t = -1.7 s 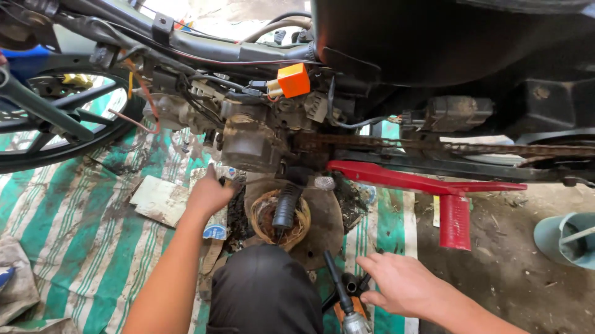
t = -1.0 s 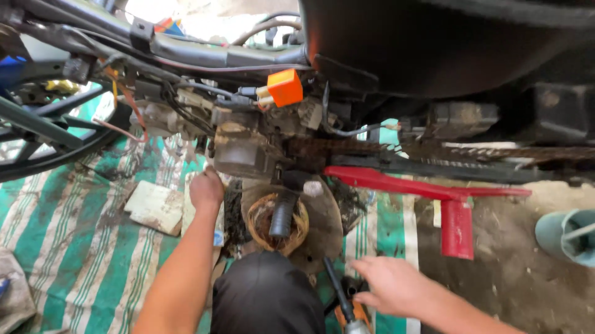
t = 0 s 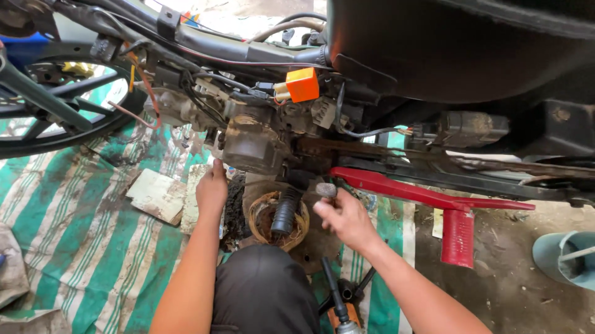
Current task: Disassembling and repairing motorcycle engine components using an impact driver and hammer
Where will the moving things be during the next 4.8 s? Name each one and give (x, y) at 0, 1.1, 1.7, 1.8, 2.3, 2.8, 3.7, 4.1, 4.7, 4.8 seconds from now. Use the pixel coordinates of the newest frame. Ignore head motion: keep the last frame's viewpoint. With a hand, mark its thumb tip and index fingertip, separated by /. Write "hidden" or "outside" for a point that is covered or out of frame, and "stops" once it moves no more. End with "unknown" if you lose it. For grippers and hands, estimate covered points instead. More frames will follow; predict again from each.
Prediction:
metal heel-toe gear shift lever: (325, 190) (322, 188) (328, 190) (325, 189) (324, 189) (325, 187) (323, 187) (330, 189) (311, 180) (324, 191)
left hand: (217, 160)/(226, 173) (232, 167)/(233, 177) (222, 157)/(230, 172) (213, 157)/(220, 172) (224, 169)/(223, 185) (219, 160)/(215, 184) (220, 159)/(219, 186) (213, 157)/(214, 182) (245, 198)/(225, 180) (240, 197)/(219, 169)
right hand: (314, 208)/(319, 203) (324, 187)/(320, 206) (332, 190)/(327, 208) (327, 189)/(323, 207) (326, 188)/(319, 205) (325, 189)/(318, 204) (324, 187)/(319, 204) (327, 190)/(323, 205) (315, 189)/(319, 204) (311, 192)/(317, 210)

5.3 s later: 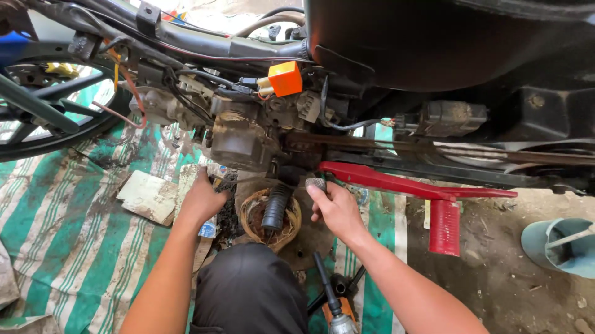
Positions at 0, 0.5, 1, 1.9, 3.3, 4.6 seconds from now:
left hand: (225, 194)/(204, 169) (228, 193)/(204, 170) (230, 193)/(208, 171) (229, 192)/(207, 170) (231, 190)/(213, 173) (231, 189)/(213, 180)

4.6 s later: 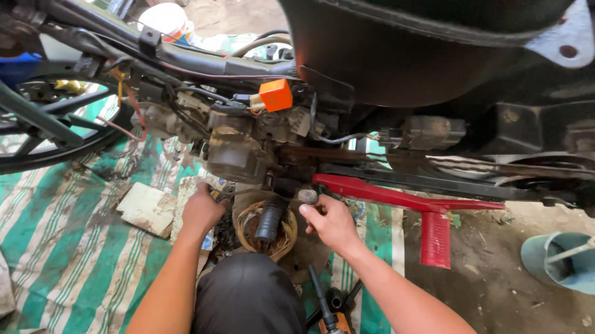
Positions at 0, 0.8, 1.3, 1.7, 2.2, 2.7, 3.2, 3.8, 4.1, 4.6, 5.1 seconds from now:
metal heel-toe gear shift lever: (308, 197) (318, 200) (308, 195) (309, 196) (315, 198) (318, 198) (310, 198) (294, 191) (309, 196) (309, 197) (304, 194)
left hand: (228, 202)/(210, 192) (214, 198)/(208, 198) (223, 204)/(205, 199) (226, 202)/(210, 198) (212, 200)/(209, 203) (210, 202)/(208, 203) (223, 207)/(204, 199) (231, 210)/(211, 202) (226, 204)/(204, 190) (226, 209)/(200, 190) (231, 209)/(198, 186)
right hand: (303, 208)/(306, 215) (309, 201)/(311, 222) (306, 203)/(310, 222) (305, 203)/(309, 222) (304, 203)/(309, 222) (308, 205)/(311, 224) (303, 203)/(306, 217) (287, 231)/(292, 205) (299, 217)/(305, 209) (298, 216)/(304, 208) (287, 225)/(297, 205)

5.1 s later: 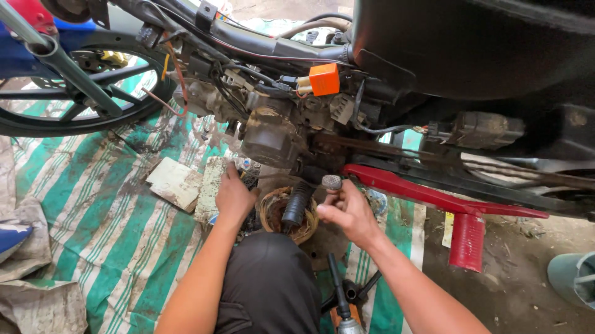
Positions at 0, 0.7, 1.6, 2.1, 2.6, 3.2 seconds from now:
left hand: (258, 190)/(229, 164) (259, 190)/(226, 161) (260, 194)/(225, 164) (271, 193)/(237, 159) (256, 191)/(220, 161) (255, 194)/(219, 164)
right hand: (315, 209)/(325, 191) (328, 206)/(333, 196) (323, 203)/(331, 197) (318, 215)/(327, 195) (322, 199)/(333, 196) (327, 198)/(336, 199)

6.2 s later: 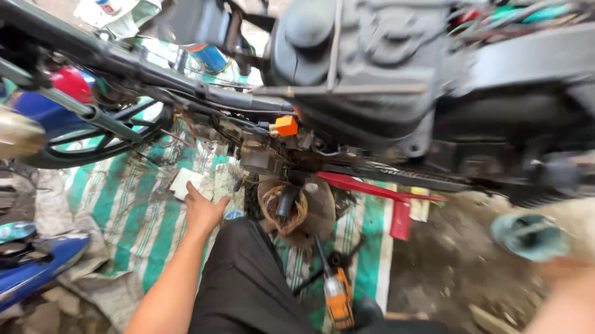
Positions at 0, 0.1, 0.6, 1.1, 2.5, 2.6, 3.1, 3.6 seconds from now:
left hand: (229, 198)/(188, 184) (230, 207)/(188, 191) (205, 294)/(176, 248) outside/(115, 321) outside outside outside/(108, 319) outside

